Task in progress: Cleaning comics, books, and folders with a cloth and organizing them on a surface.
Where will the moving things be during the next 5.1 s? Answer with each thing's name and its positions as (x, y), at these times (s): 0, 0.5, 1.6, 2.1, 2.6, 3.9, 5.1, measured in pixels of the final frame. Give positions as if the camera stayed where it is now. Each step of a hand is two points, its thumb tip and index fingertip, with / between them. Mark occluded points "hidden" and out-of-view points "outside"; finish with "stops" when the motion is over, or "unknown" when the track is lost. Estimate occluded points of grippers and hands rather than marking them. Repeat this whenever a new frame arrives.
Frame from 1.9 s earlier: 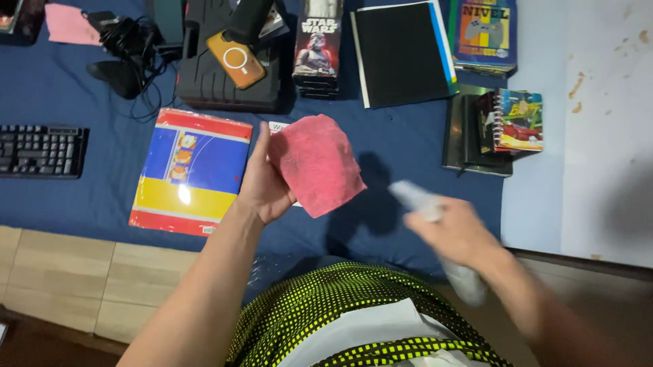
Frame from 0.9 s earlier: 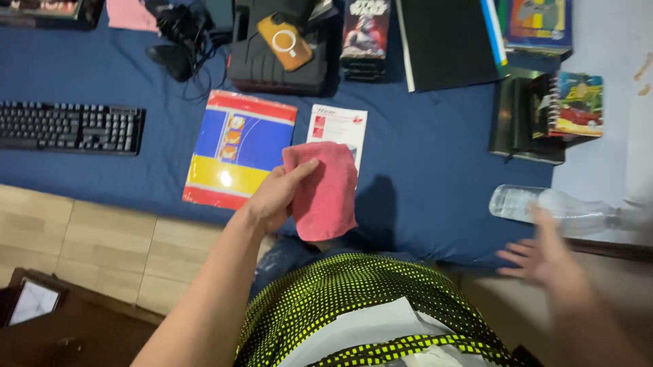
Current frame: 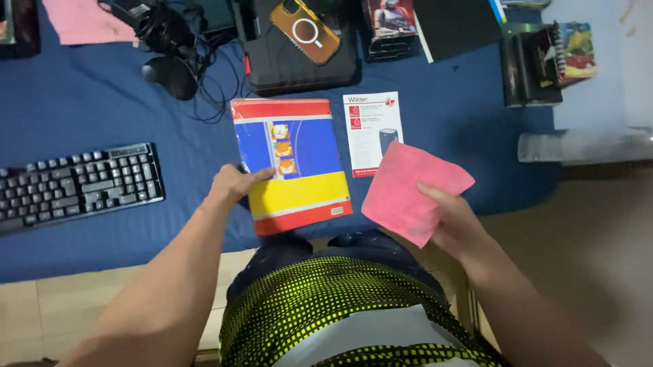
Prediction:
pink cleaning cloth: (413, 192) (456, 74) outside outside outside outside (451, 176)
Garfield folder: (292, 165) (320, 138) (368, 144) (355, 144) (351, 145) (367, 131) (305, 136)
left hand: (269, 172)/(237, 169) (268, 124)/(296, 122) (261, 106)/(320, 99) (235, 100)/(304, 84) (203, 103)/(290, 77) (237, 75)/(313, 67) (278, 157)/(245, 135)
right hand: (422, 182)/(408, 175) (424, 117)/(426, 100) (317, 13)/outside (319, 77)/outside (347, 34)/outside (344, 12)/outside (475, 157)/(447, 150)

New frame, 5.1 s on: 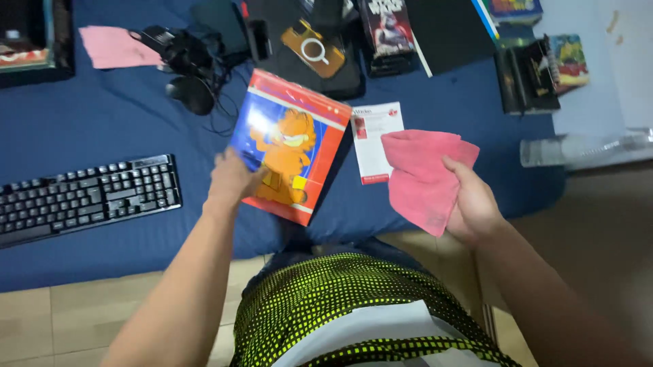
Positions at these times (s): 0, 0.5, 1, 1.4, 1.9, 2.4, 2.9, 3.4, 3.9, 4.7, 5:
pink cleaning cloth: (425, 177) (406, 196) (262, 8) (207, 141) (219, 135) (250, 159) (293, 46) (311, 104) (455, 177) (436, 159) (436, 159)
Garfield folder: (289, 146) (278, 144) (313, 160) (275, 129) (273, 99) (238, 97) (244, 101) (260, 95) (362, 101) (479, 32) (428, 39)
left hand: (265, 168)/(234, 148) (262, 151)/(266, 132) (196, 89)/(269, 110) (141, 94)/(251, 103) (177, 69)/(233, 70) (137, 65)/(196, 58) (137, 68)/(189, 56) (180, 72)/(218, 67) (322, 88)/(324, 85) (413, 91)/(404, 100) (378, 128)/(372, 138)
right hand: (445, 158)/(421, 153) (427, 178)/(408, 176) (251, 74)/(249, 25) (257, 184)/(209, 165) (267, 181)/(234, 152) (286, 199)/(244, 154) (324, 103)/(298, 59) (336, 164)/(318, 132) (472, 159)/(456, 166) (487, 37)/(482, 26) (442, 37)/(437, 37)

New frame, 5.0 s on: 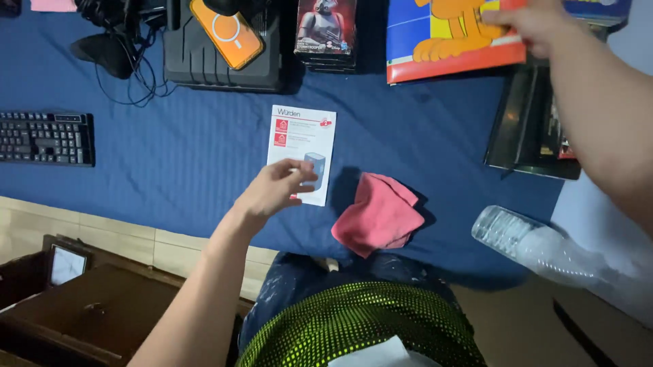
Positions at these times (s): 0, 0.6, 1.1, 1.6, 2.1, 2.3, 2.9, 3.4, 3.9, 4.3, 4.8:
pink cleaning cloth: (377, 214) (378, 223) (383, 201) (279, 172) (183, 143) (173, 111) (174, 115) (231, 197) (231, 197) (242, 192) (184, 225)
Garfield folder: (454, 22) (358, 15) stops
white Würden instruction manual: (301, 153) (305, 161) (262, 179) (225, 196) (121, 274) (112, 266) (120, 164) (98, 155) (30, 164) (16, 163) outside
left hand: (308, 168)/(312, 169) (289, 169)/(267, 156) (239, 176)/(252, 164) (197, 202)/(217, 197) outside/(91, 181) outside/(61, 164) outside outside (27, 220)/(49, 177) outside/(23, 169) outside
right hand: (485, 15)/(484, 11) (382, 203)/(406, 184) (388, 193)/(392, 183) (255, 192)/(275, 174) (88, 248)/(62, 199) (41, 221)/(20, 158) (37, 309)/outside (221, 225)/(220, 195) (152, 199)/(164, 193) (234, 191)/(227, 172) (147, 246)/(149, 220)

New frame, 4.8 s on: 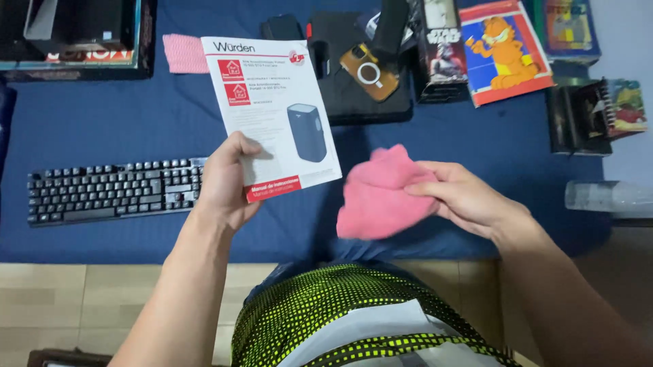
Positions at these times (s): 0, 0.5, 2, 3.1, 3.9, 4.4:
pink cleaning cloth: (386, 194) (388, 149) (477, 107) (361, 30) (352, 163) (412, 126)
white Würden instruction manual: (272, 115) (353, 103) (336, 72) (383, 100) (359, 76) (341, 65)
left hand: (257, 147)/(276, 125) (316, 131)/(362, 101) (276, 48)/(333, 32) (286, 27)/(374, 16) (292, 67)/(333, 52) (309, 60)/(333, 46)
right hand: (412, 183)/(395, 173) (408, 99)/(390, 88) (497, 125)/(467, 113) (336, 115)/(323, 53) (364, 236)/(325, 179) (423, 154)/(415, 107)

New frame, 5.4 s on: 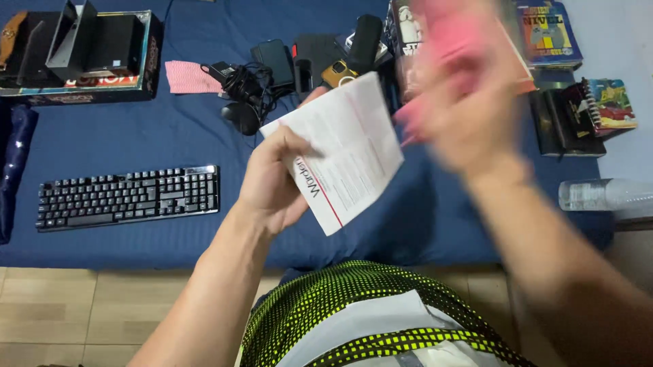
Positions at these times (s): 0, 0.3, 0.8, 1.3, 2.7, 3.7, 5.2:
pink cleaning cloth: (447, 56) (315, 152) (287, 58) (266, 122) (454, 73) (354, 86) (349, 229)
white Würden instruction manual: (339, 151) (345, 129) (271, 159) (280, 105) (333, 170) (291, 178) (449, 149)
left hand: (305, 141)/(331, 88) (224, 92)/(316, 83) (160, 71)/(285, 76) (153, 63)/(235, 68) (303, 138)/(341, 121) (229, 125)/(264, 78) (404, 194)/(418, 189)
right hand: (421, 61)/(435, 34) (306, 195)/(280, 147) (283, 115)/(267, 64) (249, 175)/(220, 117) (420, 59)/(454, 36) (358, 103)/(333, 64) (467, 180)/(452, 175)

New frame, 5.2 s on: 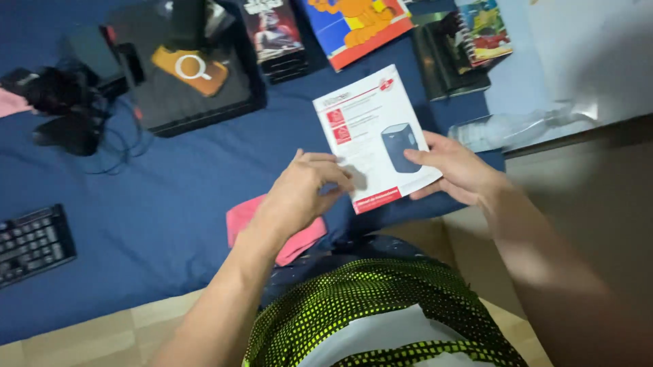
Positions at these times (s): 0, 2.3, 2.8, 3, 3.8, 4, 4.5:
pink cleaning cloth: (273, 229) (273, 229) (273, 229) (303, 230) (446, 146) (418, 144) (415, 152)
white Würden instruction manual: (375, 138) (393, 34) stops
left hand: (338, 196)/(351, 187) (334, 131)/(331, 136) (316, 206)/(307, 203) (311, 243)/(302, 216) (442, 148)/(438, 130) (420, 145)/(413, 131) (432, 86)/(417, 84)

